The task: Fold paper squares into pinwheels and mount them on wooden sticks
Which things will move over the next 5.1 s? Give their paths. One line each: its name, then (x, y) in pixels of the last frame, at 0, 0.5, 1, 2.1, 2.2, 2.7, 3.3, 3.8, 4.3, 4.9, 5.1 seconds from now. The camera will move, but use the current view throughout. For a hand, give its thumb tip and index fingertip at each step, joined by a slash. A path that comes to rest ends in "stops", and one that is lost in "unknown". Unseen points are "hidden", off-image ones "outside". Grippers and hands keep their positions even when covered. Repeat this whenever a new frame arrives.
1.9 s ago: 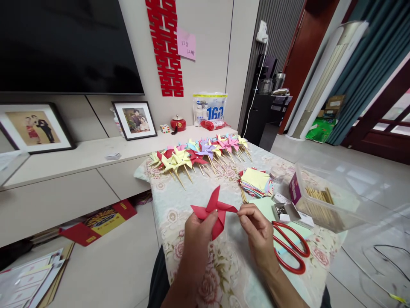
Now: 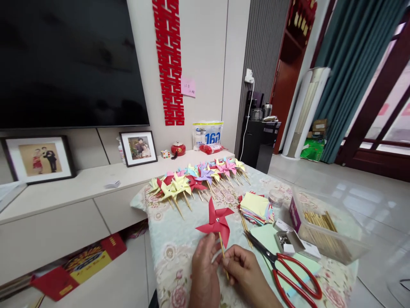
red paper pinwheel on a stick: (217, 222) (222, 217) (223, 172) (220, 174) stops
yellow paper square: (255, 204) (255, 204) (255, 204) (255, 204) (255, 204) (255, 204) (255, 204) (255, 204) (255, 204) (248, 195) (248, 197)
left hand: (217, 233)/(216, 235) (224, 232)/(222, 233) (234, 228)/(229, 221) (235, 230)/(233, 222) stops
right hand: (220, 256)/(225, 266) (225, 249)/(228, 255) (234, 192)/(234, 195) (225, 187)/(228, 185) (225, 187)/(228, 185) (218, 196)/(215, 197) (251, 203)/(248, 204) (253, 212)/(253, 204) (255, 207)/(253, 204) (258, 201)/(252, 198) (261, 202)/(253, 197)

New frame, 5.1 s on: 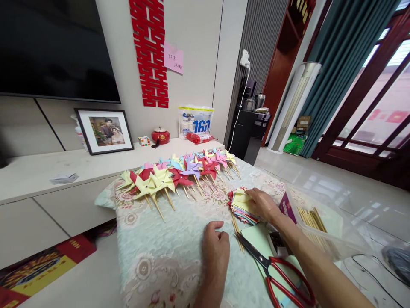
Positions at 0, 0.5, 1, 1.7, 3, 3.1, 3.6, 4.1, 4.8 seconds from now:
yellow paper square: (241, 197) (244, 183) (206, 239) (209, 237) (209, 242) stops
left hand: (223, 234)/(222, 225) (224, 234)/(222, 225) (197, 233)/(197, 217) (199, 253)/(207, 247) (201, 252)/(204, 255) (200, 250)/(201, 256) (201, 246)/(201, 246) (200, 247)/(200, 236) (203, 249)/(204, 247)
right hand: (253, 201)/(245, 195) (258, 194)/(247, 186) (223, 237)/(209, 228) (216, 260)/(212, 231) (224, 253)/(211, 228) (222, 250)/(212, 226) (218, 243)/(214, 222) (221, 246)/(216, 227) (223, 246)/(221, 249)

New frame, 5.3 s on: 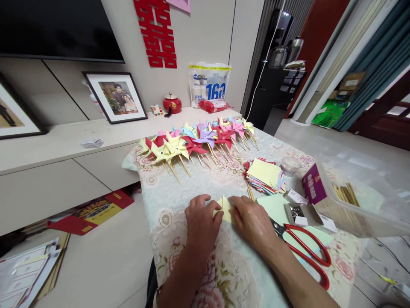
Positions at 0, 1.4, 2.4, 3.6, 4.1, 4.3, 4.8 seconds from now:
left hand: (217, 212)/(220, 211) (218, 214)/(219, 211) (214, 214)/(212, 199) (212, 210)/(210, 195) (222, 202)/(210, 195) (224, 204)/(213, 198) (227, 210)/(222, 202)
right hand: (236, 210)/(230, 203) (234, 213)/(231, 205) (227, 218)/(228, 218) (230, 213)/(230, 189) (228, 205)/(233, 184) (225, 209)/(229, 186) (229, 207)/(229, 194)

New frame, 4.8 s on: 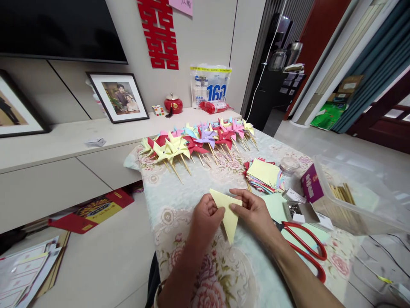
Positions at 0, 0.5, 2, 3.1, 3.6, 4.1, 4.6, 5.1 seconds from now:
yellow paper square: (227, 210) (228, 208) (227, 210) (231, 205) (231, 207) (233, 208) (234, 209) (226, 199)
left hand: (228, 208)/(223, 199) (227, 207)/(224, 206) (226, 205)/(222, 199) (227, 205)/(225, 197) (226, 204)/(223, 208) (229, 207)/(225, 208) (229, 207)/(225, 211) (222, 201)/(219, 205)
right hand: (229, 205)/(229, 192) (231, 204)/(230, 199) (229, 199)/(233, 206) (231, 200)/(236, 205) (229, 203)/(231, 206) (229, 204)/(232, 207) (228, 204)/(232, 208) (233, 194)/(233, 204)

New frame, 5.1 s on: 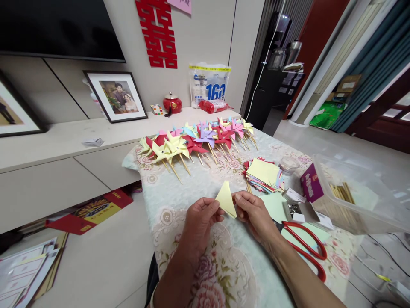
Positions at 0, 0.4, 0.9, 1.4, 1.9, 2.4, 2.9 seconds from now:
yellow paper square: (226, 199) (225, 198) (225, 198) (225, 198) (222, 196) (223, 200) (228, 219)
left hand: (222, 201)/(218, 206) (222, 201)/(218, 205) (223, 201)/(218, 206) (223, 202)/(220, 208) (221, 202)/(219, 206) (215, 197)/(220, 188) (228, 228)/(225, 191)
right hand: (233, 194)/(232, 204) (230, 199)/(230, 203) (229, 199)/(233, 208) (228, 202)/(233, 210) (228, 204)/(233, 212) (229, 208)/(235, 213) (235, 231)/(239, 233)

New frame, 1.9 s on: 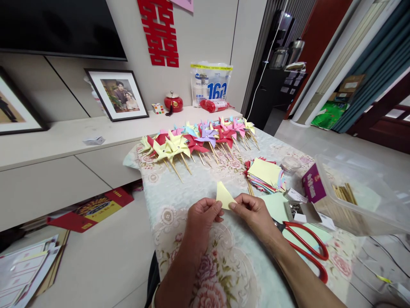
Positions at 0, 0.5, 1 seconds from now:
yellow paper square: (224, 196) (224, 200) (230, 219)
left hand: (223, 201)/(221, 206) (217, 197)/(222, 187) (230, 228)/(227, 190)
right hand: (229, 204)/(235, 212) (230, 207)/(237, 213) (237, 231)/(240, 233)

